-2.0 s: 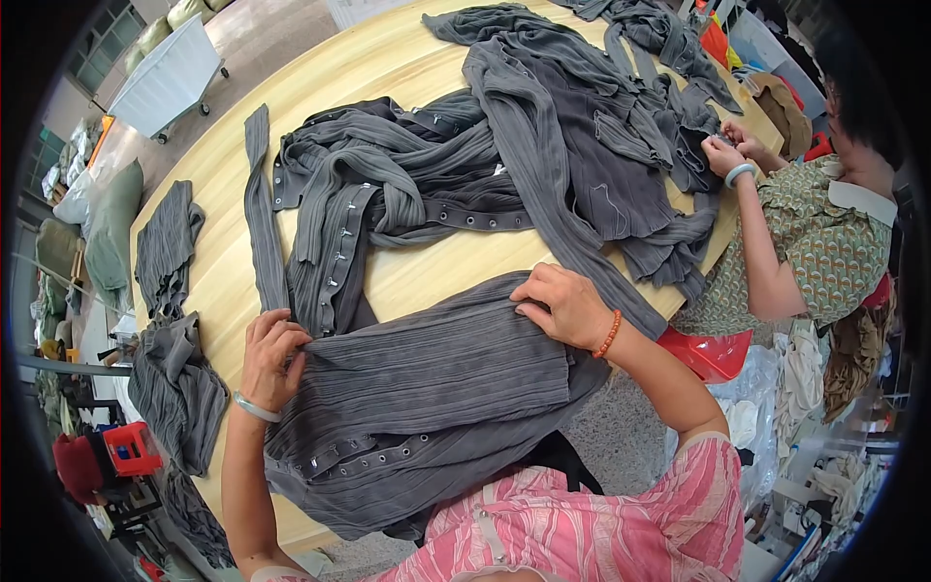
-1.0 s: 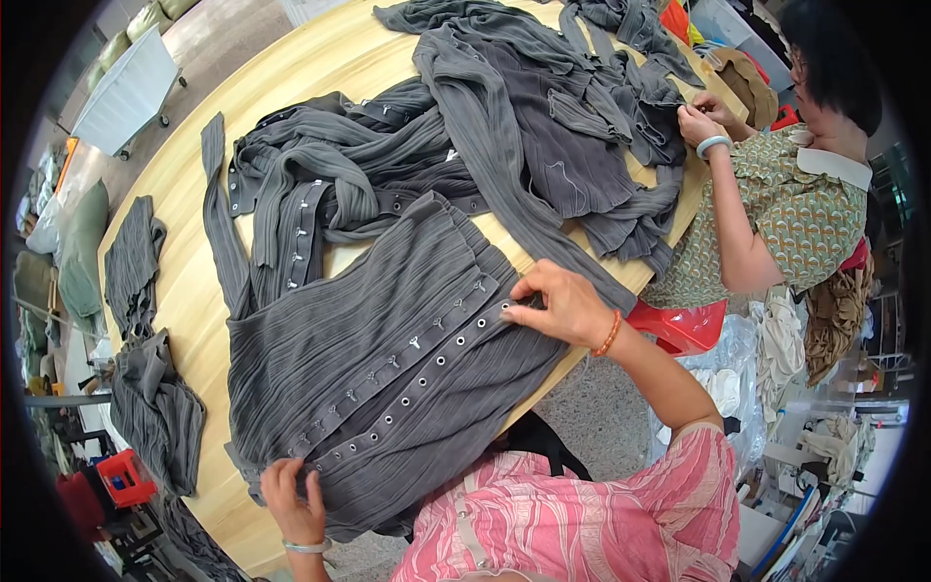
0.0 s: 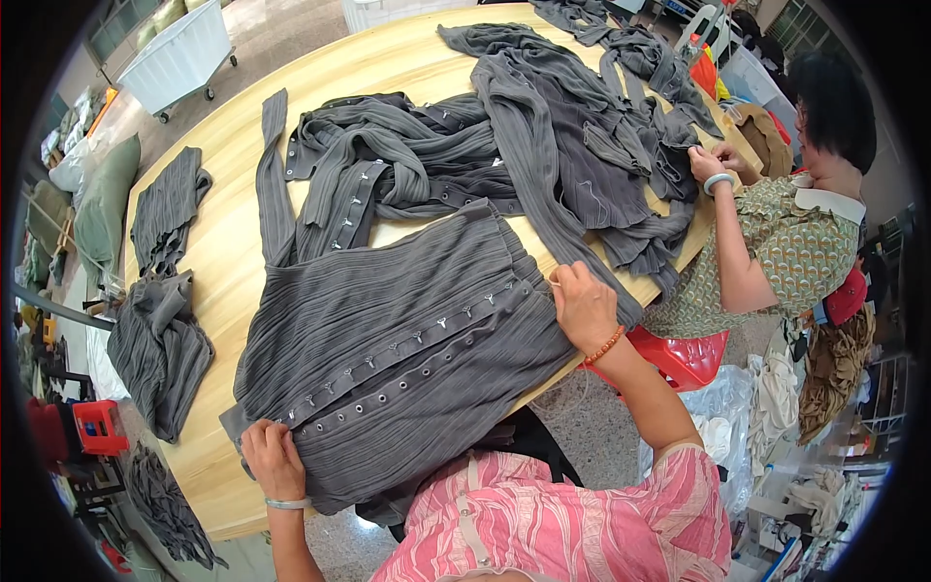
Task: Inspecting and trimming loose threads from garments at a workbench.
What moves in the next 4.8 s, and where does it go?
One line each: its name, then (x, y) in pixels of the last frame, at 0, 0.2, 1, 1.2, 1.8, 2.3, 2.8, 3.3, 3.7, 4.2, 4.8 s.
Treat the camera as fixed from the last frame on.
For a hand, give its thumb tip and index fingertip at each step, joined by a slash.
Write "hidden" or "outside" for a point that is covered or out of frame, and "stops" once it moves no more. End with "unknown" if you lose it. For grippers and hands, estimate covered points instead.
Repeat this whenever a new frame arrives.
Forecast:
gray ribbed hook-and-eye top: (400, 356) (391, 357) (398, 366) (397, 371) (407, 350) (416, 331) stops
left hand: (287, 436)/(282, 431) (295, 442)/(285, 429) (302, 455)/(271, 427) (310, 454)/(274, 422) (332, 478)/(297, 461) (355, 465)/(323, 436) (358, 470)/(326, 441) stops
right hand: (551, 285)/(556, 280) (506, 306)/(506, 297) (532, 265)/(536, 266) (479, 334)/(471, 297) (525, 290)/(515, 263) (367, 388)/(363, 382) (385, 350)/(384, 352) (381, 391)/(368, 383) (378, 382)/(372, 378) (382, 369)/(377, 364) (398, 361)/(391, 356)

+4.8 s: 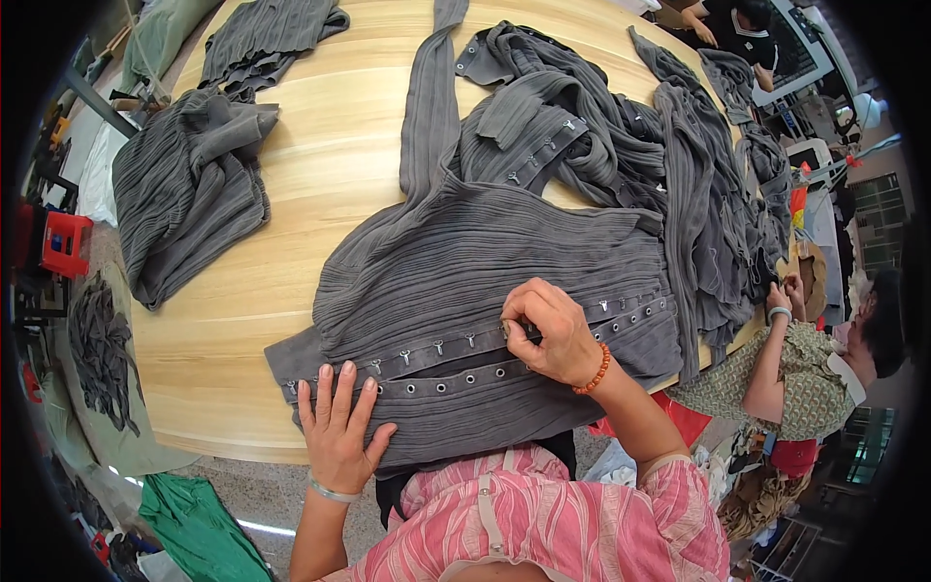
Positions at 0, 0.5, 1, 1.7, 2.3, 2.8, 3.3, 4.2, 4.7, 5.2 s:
gray ribbed hook-and-eye top: (487, 298) (487, 298) (487, 298) (487, 298) (487, 298) (487, 298) (487, 298) (487, 298) (487, 298) (547, 295)
left hand: (389, 426)/(371, 384) (381, 423)/(358, 382) (372, 420)/(353, 378) (390, 421)/(373, 381) (395, 422)/(378, 381) (395, 422)/(377, 383) (401, 420)/(382, 381) (369, 412)/(358, 393) (357, 404)/(325, 380) unknown
right hand: (514, 327)/(516, 320) (453, 344)/(465, 338) (469, 335)/(478, 328) (442, 359)/(438, 347) (449, 344)/(453, 340) (484, 332)/(488, 328) (412, 365)/(405, 356) (411, 355)/(410, 348) (488, 329)/(487, 325) (423, 454)/(409, 374)

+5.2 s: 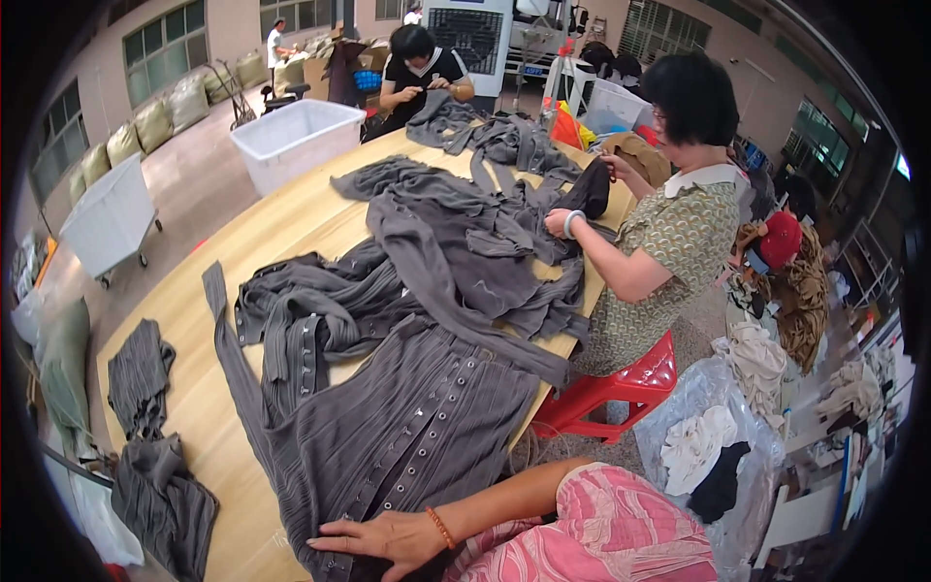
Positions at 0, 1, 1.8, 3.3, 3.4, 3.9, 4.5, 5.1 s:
gray ribbed hook-and-eye top: (400, 429) (517, 67) (467, 199) (430, 188) stops
crumpled gray ribbed top: (313, 313) (313, 313) (313, 313) (313, 313) (313, 313) (280, 389) (285, 398) (265, 397)
inside-out dark gray top: (465, 269) (465, 269) (465, 269) (465, 269) (465, 269) (465, 269) (462, 302) (419, 422)
right hand: (384, 581)/(311, 539) outside (495, 139)/(498, 131) (389, 255)/(379, 231) (364, 286)/(349, 260) (266, 422)/(247, 382) (391, 290)/(391, 267) (425, 428)/(407, 401)

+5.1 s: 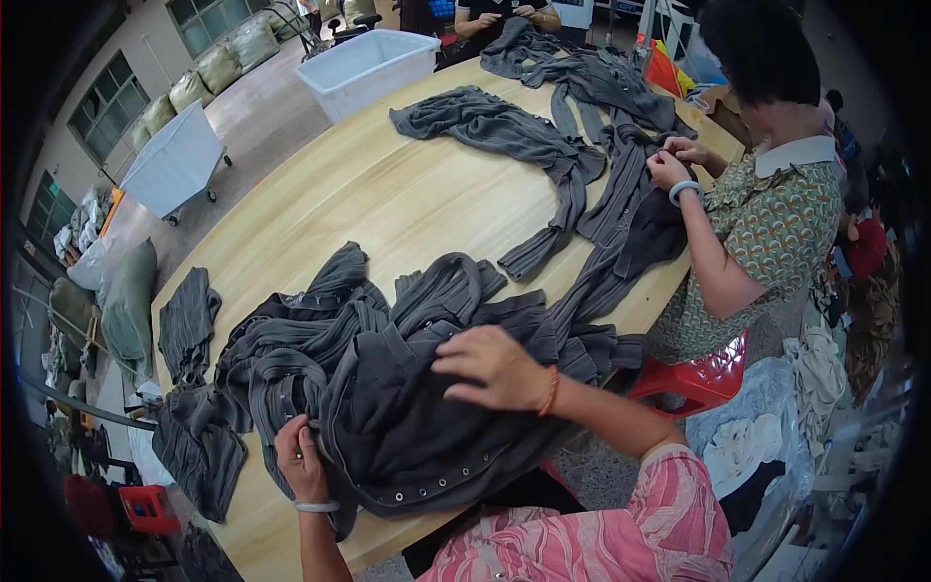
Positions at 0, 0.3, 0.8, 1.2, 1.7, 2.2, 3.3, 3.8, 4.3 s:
inside-out dark gray top: (444, 407) (443, 404) (444, 426) (472, 394) (449, 389) (470, 384) (464, 389) (470, 383) (458, 399)
left hand: (316, 421)/(311, 406) (375, 406)/(351, 379) (361, 512)/(334, 495) (408, 456)/(369, 414) (335, 454)/(329, 454) (353, 478)/(332, 454) (373, 492)/(360, 466) (367, 500)/(354, 475) (318, 491)/(303, 454)
right hand: (451, 412)/(437, 380) (497, 347)/(490, 315) (506, 352)/(497, 323) (528, 284)/(514, 267) (595, 234)/(583, 221) (579, 333)/(580, 318) (568, 383)/(568, 360) (583, 355)/(578, 340) (575, 265)/(562, 251)

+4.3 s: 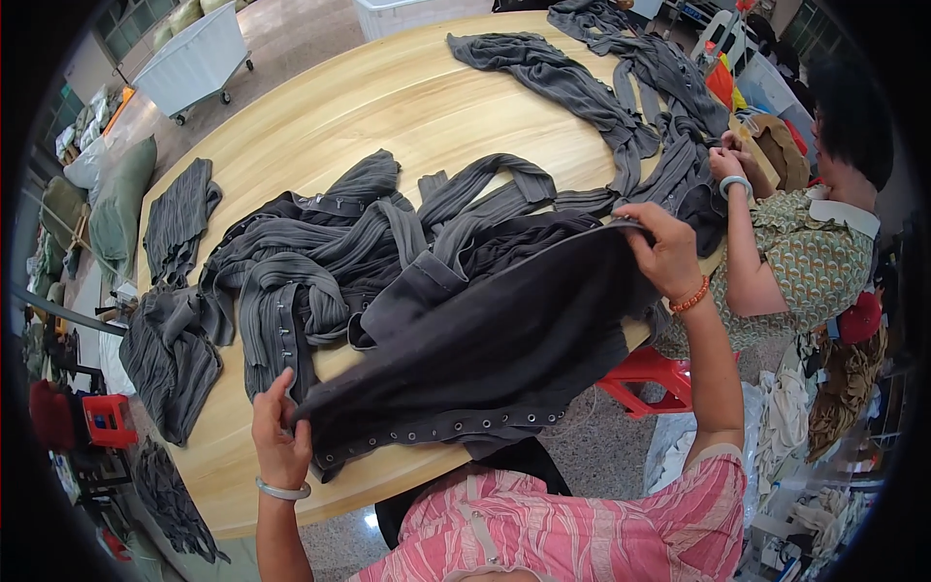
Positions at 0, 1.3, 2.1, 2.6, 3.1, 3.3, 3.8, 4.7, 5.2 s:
inside-out dark gray top: (473, 342) (485, 322) stops
red air blow gun with hose: hidden hidden (514, 322) (523, 384) (530, 445) (518, 426) (517, 421) (610, 448) (569, 374)
left hand: (299, 424)/(291, 379) (265, 403)/(283, 376) (294, 434)/(283, 408) (494, 499)/(503, 481) (529, 381)/(546, 381) (578, 428)/(586, 433) (599, 508)/(596, 507) (609, 467)/(609, 452) (438, 405)/(407, 360)
right hand: (629, 231)/(622, 213) (633, 247)/(628, 239) (520, 411)/(530, 402) (545, 375)/(536, 381) (619, 427)/(609, 433) (618, 437)/(625, 429) (538, 421)/(532, 423) (619, 467)/(614, 445) (574, 422)/(571, 394)

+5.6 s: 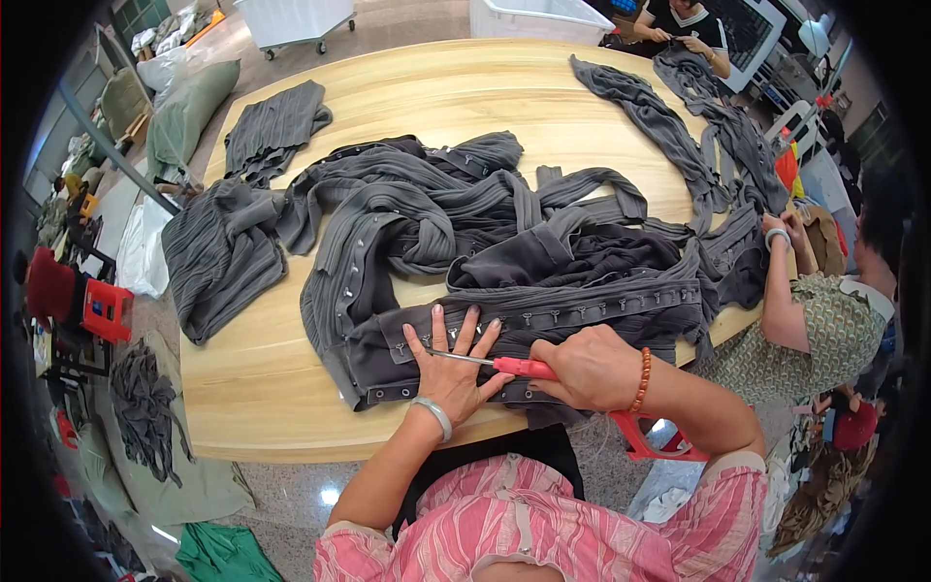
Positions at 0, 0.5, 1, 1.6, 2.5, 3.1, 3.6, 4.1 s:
red air blow gun with hose: (516, 367) (586, 395) (575, 377) (612, 392) (611, 395) (636, 392) (625, 395) (643, 394)
left hand: (508, 376)/(494, 323) (526, 384)/(517, 325) (533, 382)/(530, 340) (554, 366)/(564, 323) (556, 373)/(571, 338) (585, 360)/(600, 327) (600, 353)/(611, 327) (615, 313)/(645, 280)
right hand: (540, 385)/(560, 363) (613, 410)/(615, 382) (616, 387)/(635, 372) (644, 402)/(649, 380) (648, 395)/(653, 375) (671, 391)/(678, 377) (671, 395)/(674, 380) (688, 391)/(694, 382)

